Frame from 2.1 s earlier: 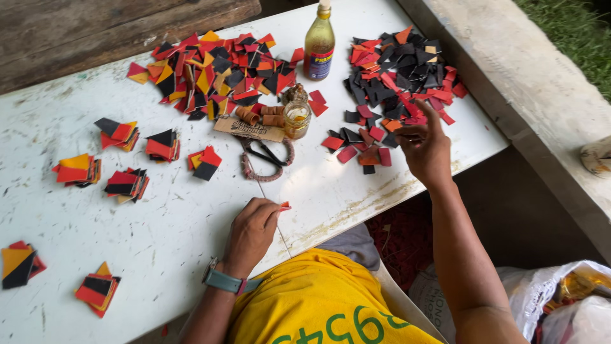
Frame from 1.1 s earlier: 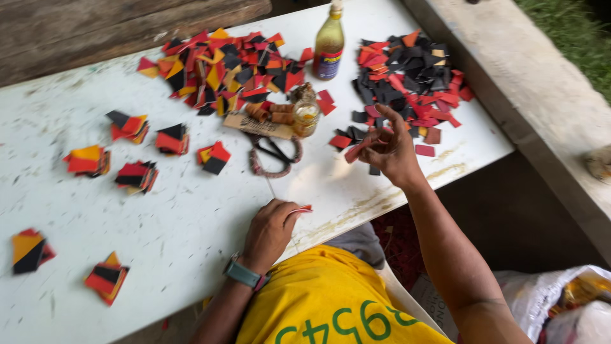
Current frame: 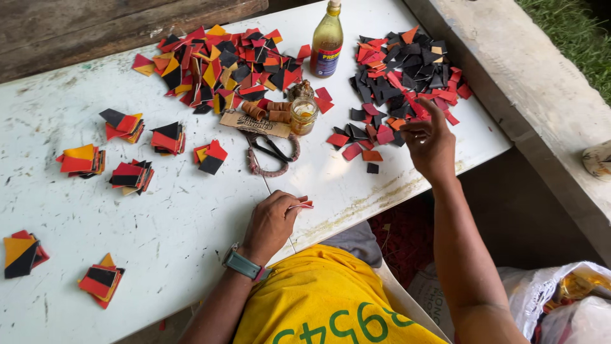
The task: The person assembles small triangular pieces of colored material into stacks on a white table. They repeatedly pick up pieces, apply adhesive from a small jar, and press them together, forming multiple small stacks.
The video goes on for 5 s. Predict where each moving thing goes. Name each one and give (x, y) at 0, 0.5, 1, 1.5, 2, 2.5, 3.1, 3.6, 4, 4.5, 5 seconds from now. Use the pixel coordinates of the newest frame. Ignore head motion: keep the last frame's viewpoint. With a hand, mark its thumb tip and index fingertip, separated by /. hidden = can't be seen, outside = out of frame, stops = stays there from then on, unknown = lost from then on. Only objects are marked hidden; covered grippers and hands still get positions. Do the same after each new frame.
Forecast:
red rectangular piece: (323, 104) (323, 104) (323, 104) (323, 104) (333, 165) (306, 207) hidden hidden hidden hidden hidden
crimson rounded rectangular piece: (351, 152) (351, 152) (351, 152) (351, 152) (351, 152) (351, 152) (355, 151) (317, 179) (310, 186) (311, 193) (306, 197)
right hand: (403, 134)/(418, 101) (377, 139)/(385, 93) (327, 209)/(324, 170) (336, 118)/(351, 72) (348, 157)/(354, 116) (305, 203)/(299, 166) (367, 154)/(366, 113) (325, 174)/(321, 142) (316, 197)/(301, 155) (321, 191)/(307, 152) (317, 198)/(309, 163)

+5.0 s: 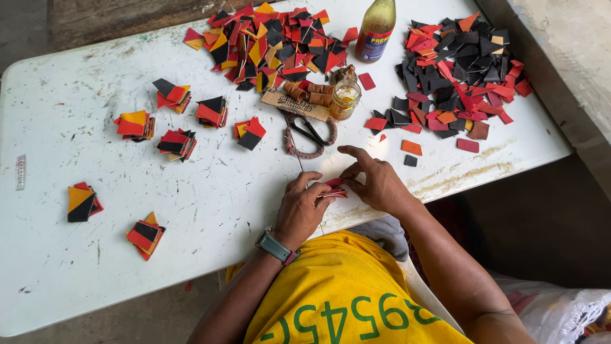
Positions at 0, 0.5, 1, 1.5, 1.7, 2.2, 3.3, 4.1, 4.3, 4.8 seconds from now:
bright red piece: (412, 128) (412, 128) (405, 134) (398, 140) (368, 152) (340, 189) hidden hidden hidden hidden
crimson rectangular piece: hidden hidden hidden hidden hidden hidden (347, 168) (338, 191) (337, 191) (342, 177)
right hand: (345, 184)/(341, 148) (352, 186)/(345, 151) (416, 132)/(426, 99) (404, 148)/(420, 102) (376, 160)/(383, 108) (336, 187)/(322, 143) (364, 168)/(353, 131) (341, 188)/(324, 152) (340, 187)/(324, 151) (354, 176)/(346, 142)

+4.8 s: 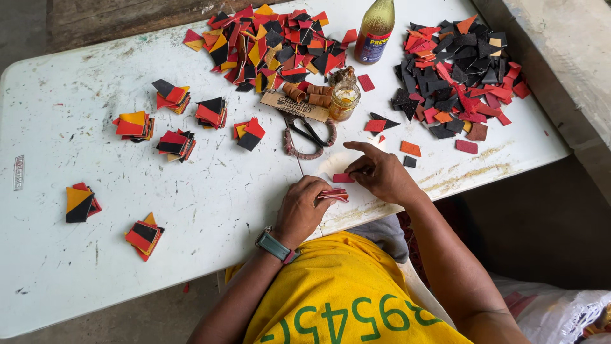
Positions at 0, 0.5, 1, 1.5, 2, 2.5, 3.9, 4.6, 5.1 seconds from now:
crimson rectangular piece: (343, 178) (348, 172) (334, 191) hidden hidden hidden hidden hidden hidden
orange rectangular piece: (411, 148) (411, 148) (411, 148) (412, 145) (414, 141) (342, 165) hidden hidden hidden
red four-sided piece: (375, 125) (375, 125) (375, 125) (375, 125) (375, 125) (375, 125) (341, 163) (337, 184) hidden
right hand: (355, 177)/(347, 143) (358, 173)/(356, 143) (339, 188)/(330, 157) (390, 156)/(393, 120) (410, 146)/(415, 105) (356, 166)/(351, 126) (350, 166)/(351, 119) (340, 186)/(333, 147) (370, 125)/(376, 95)

